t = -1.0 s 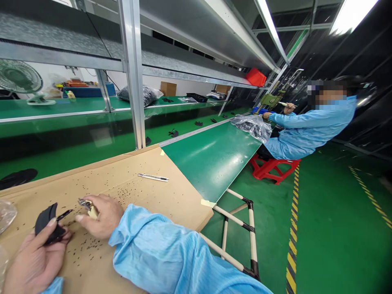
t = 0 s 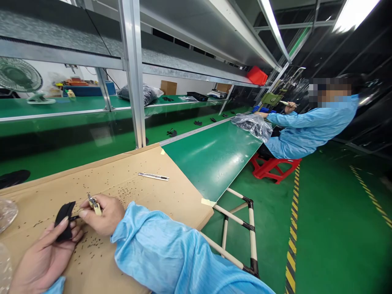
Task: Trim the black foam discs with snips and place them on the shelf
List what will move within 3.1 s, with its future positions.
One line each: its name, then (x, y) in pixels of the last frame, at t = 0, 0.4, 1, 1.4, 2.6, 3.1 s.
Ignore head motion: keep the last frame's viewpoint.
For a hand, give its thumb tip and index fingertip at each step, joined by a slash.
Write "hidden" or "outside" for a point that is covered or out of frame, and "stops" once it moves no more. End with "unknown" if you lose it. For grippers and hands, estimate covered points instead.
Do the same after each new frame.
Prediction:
metal snips with cream handles: (94, 204) (93, 208) (91, 209) (91, 209) (91, 211) (86, 221)
black curved piece with stem: (64, 221) (65, 218) (54, 220) (54, 220) (58, 221) (60, 224)
left hand: (74, 222)/(67, 215) (73, 221)/(69, 215) (60, 213)/(60, 217) (59, 214)/(59, 217) (52, 213)/(52, 212) (60, 211)/(61, 209)
right hand: (79, 215)/(81, 207) (77, 218)/(78, 208) (93, 210)/(87, 206) (97, 209)/(88, 209) (88, 216)/(79, 213) (89, 224)/(80, 223)

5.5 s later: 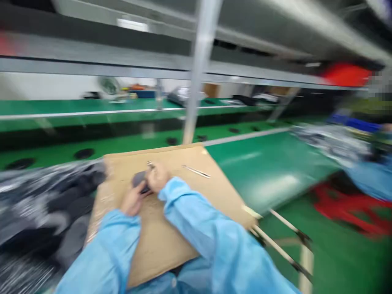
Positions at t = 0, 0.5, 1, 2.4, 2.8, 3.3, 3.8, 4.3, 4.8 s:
metal snips with cream handles: (151, 166) (97, 171) (122, 153) (159, 174) (161, 173) (157, 179) (158, 177) (163, 170) (164, 169)
black curved piece with stem: hidden hidden (144, 177) (140, 184) (139, 184) (142, 183) (142, 181) (114, 142) (109, 147)
black foam disc: hidden hidden (127, 159) (146, 183) (146, 183) (143, 180) (143, 178) (114, 141) (109, 147)
black curved piece with stem: (172, 141) (172, 141) (172, 141) (172, 141) (172, 141) (172, 141) (172, 141) (172, 141) (163, 139)
right hand: (147, 166)/(146, 160) (98, 179)/(98, 173) (115, 161)/(116, 158) (147, 177)/(151, 174) (147, 176)/(153, 176) (146, 181)/(146, 177) (150, 177)/(150, 175) (156, 170)/(157, 168) (158, 167)/(158, 166)

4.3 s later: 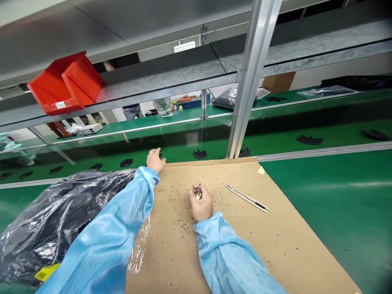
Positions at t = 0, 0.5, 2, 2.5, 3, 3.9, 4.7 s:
metal snips with cream handles: (198, 192) (201, 191) hidden hidden (181, 201) stops
black curved piece with stem: (200, 154) (201, 154) hidden hidden (147, 200) (156, 200) (156, 200)
left hand: (165, 159)/(162, 150) (203, 158)/(201, 157) unknown

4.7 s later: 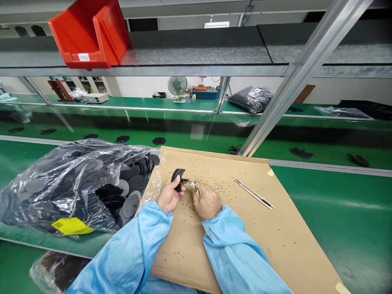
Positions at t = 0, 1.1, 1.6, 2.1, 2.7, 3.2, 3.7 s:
metal snips with cream handles: (194, 188) (194, 189) (195, 189) (198, 188) (193, 191) (188, 195) (189, 197)
black curved piece with stem: (178, 179) (177, 179) (178, 178) (181, 177) (179, 178) (177, 186) (179, 189)
right hand: (195, 189)/(193, 185) (193, 191)/(190, 184) (195, 192)/(190, 186) (194, 189)/(192, 184) (191, 194)/(187, 190) (186, 198)/(183, 192) (191, 200)/(186, 196)

